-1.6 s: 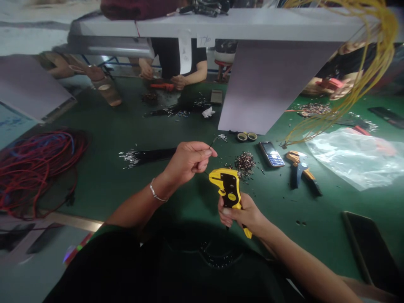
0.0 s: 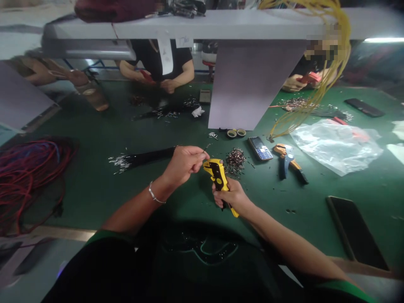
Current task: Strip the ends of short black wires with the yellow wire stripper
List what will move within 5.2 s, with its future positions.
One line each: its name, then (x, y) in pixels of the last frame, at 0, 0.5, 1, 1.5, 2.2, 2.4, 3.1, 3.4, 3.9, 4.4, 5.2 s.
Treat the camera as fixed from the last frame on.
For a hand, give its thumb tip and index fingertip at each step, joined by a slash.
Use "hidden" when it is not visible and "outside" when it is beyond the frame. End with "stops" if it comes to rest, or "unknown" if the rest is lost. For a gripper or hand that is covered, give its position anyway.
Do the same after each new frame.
yellow and black wire stripper: (219, 181) (216, 178) (216, 178) (218, 182) (224, 180) (221, 179) (270, 166) (218, 197) (204, 204) (208, 207) (208, 207)
short black wire: (204, 152) (203, 151) (203, 151) (198, 146) (203, 150) (201, 152) (158, 146) (179, 144) (187, 155) (198, 169) (212, 176)
left hand: (208, 156)/(210, 159) (209, 157)/(211, 159) (207, 155)/(210, 158) (204, 150)/(204, 152) (208, 155)/(208, 158) (206, 157)/(208, 159) (170, 148)/(171, 148) (186, 146)/(188, 148) (192, 155)/(196, 157) (203, 170)/(208, 172) (216, 180)/(216, 174)
right hand: (214, 194)/(217, 188) (217, 190)/(217, 187) (220, 187)/(219, 184) (221, 191)/(219, 187) (224, 196)/(223, 188) (220, 191)/(218, 187) (253, 182)/(254, 176) (224, 208)/(220, 202) (211, 211)/(209, 205) (211, 195)/(211, 192) (226, 182)/(224, 181)

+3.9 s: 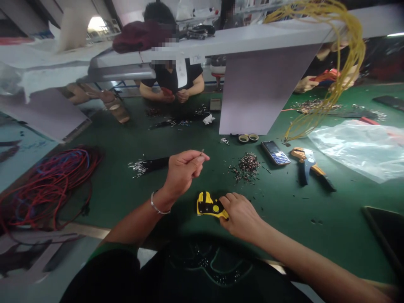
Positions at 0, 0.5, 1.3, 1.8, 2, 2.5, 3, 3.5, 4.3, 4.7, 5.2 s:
yellow and black wire stripper: (216, 208) (220, 210) (220, 210) (220, 210) (220, 210) (220, 210) (220, 210) (220, 210) (219, 212) (241, 184) (243, 176)
short black wire: (199, 157) (210, 169) (224, 178) (226, 184) (224, 186) (224, 187) (204, 180) (202, 178) (200, 178) (196, 176) (198, 175)
left hand: (204, 157)/(208, 159) (214, 170)/(220, 172) (228, 182)/(228, 176) (230, 181)/(231, 187) (229, 184)/(228, 187) (227, 187)/(227, 190) (218, 171)/(218, 171) (215, 168)/(215, 169) (213, 169)/(213, 169) (209, 166)/(210, 166) (210, 166)/(211, 165)
right hand: (223, 215)/(221, 209) (223, 198)/(223, 195) (238, 184)/(237, 183) (236, 185)/(235, 183) (236, 186)/(234, 185) (233, 187)/(234, 189) (233, 192)/(232, 194) (240, 181)/(234, 181) (227, 222)/(224, 210) (246, 191)/(236, 188) (255, 200)/(235, 183)

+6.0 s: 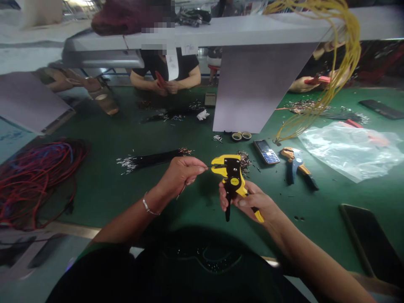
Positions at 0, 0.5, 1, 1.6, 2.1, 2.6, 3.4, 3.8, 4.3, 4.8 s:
yellow and black wire stripper: (234, 181) (235, 181) (236, 183) (237, 185) (230, 187) (232, 180) (239, 175) (232, 184) (213, 204) (208, 215)
short black wire: (191, 178) (192, 177) (192, 178) (191, 179) (189, 178) (193, 172) (202, 167) (197, 150) (194, 154) (197, 168)
left hand: (205, 170)/(206, 169) (207, 169)/(208, 168) (207, 171)/(208, 171) (207, 172)/(208, 172) (206, 171)/(205, 172) (204, 164)/(207, 167) (205, 164)/(208, 160) (201, 154)/(205, 156) (199, 162)/(203, 164) (200, 173)/(200, 178)
right hand: (241, 207)/(224, 187) (241, 205)/(225, 187) (239, 205)/(226, 188) (237, 206)/(229, 193) (228, 201)/(228, 193) (232, 196)/(228, 188) (238, 191)/(232, 183) (228, 199)/(226, 190) (225, 215)/(216, 206) (223, 223)/(209, 206)

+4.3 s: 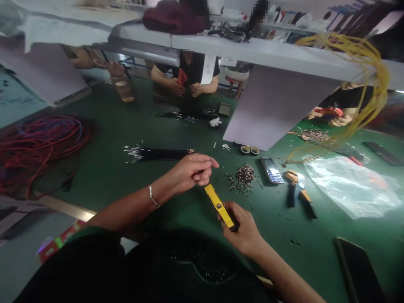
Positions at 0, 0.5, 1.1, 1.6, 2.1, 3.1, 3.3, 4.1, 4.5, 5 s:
yellow and black wire stripper: (221, 210) (215, 223) (226, 216) (223, 201) (282, 185) (216, 219) (216, 222) (233, 199) (204, 194) (232, 176)
short black wire: (210, 157) (210, 171) (211, 172) (201, 165) (197, 152) (190, 149) (188, 147) (185, 143) (183, 142) (187, 142)
left hand: (213, 166)/(218, 168) (212, 177)/(211, 182) (214, 176)/(212, 180) (207, 169)/(207, 172) (197, 155)/(198, 156) (194, 152)/(196, 154) (192, 150)/(194, 151) (188, 145)/(191, 145) (188, 144)/(190, 145) (192, 144)/(194, 142)
right hand: (226, 223)/(219, 213) (223, 232)/(212, 211) (225, 239)/(218, 222) (228, 229)/(218, 210) (263, 202)/(259, 189) (224, 230)/(215, 211) (225, 234)/(216, 214) (239, 207)/(231, 193) (212, 201)/(206, 186) (229, 187)/(222, 179)

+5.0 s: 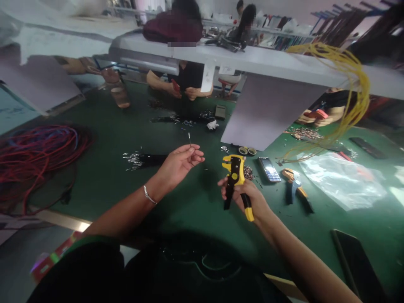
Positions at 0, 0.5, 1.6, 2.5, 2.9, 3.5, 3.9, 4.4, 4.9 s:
yellow and black wire stripper: (235, 178) (242, 165) (234, 175) (220, 176) (227, 174) (226, 175) (228, 176) (231, 177) (230, 181)
short black wire: (191, 147) (204, 150) (195, 149) (191, 148) (193, 149) (200, 159) (197, 156) (195, 147) (198, 148)
left hand: (195, 149)/(197, 147) (209, 156)/(211, 150) (211, 154)/(209, 153) (201, 149)/(200, 147) (204, 151)/(202, 150) (212, 160)/(212, 158) (210, 158)/(210, 156) (203, 147)/(201, 149) (203, 148)/(202, 151)
right hand: (233, 189)/(226, 182) (234, 176)/(231, 165) (227, 185)/(224, 174) (210, 186)/(210, 176) (218, 188)/(215, 173) (219, 191)/(213, 174) (219, 192)/(213, 174) (221, 197)/(213, 177) (222, 202)/(211, 181)

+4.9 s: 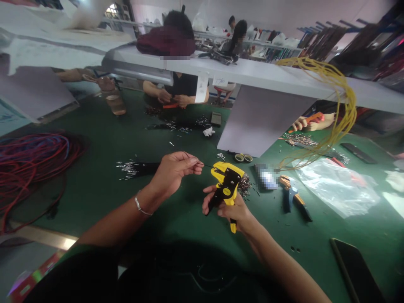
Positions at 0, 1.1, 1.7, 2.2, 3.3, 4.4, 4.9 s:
right hand: (218, 215)/(207, 192) (216, 217)/(205, 194) (216, 217)/(205, 194) (217, 218)/(204, 193) (218, 217)/(206, 197) (218, 216)/(208, 201) (217, 216)/(209, 202)

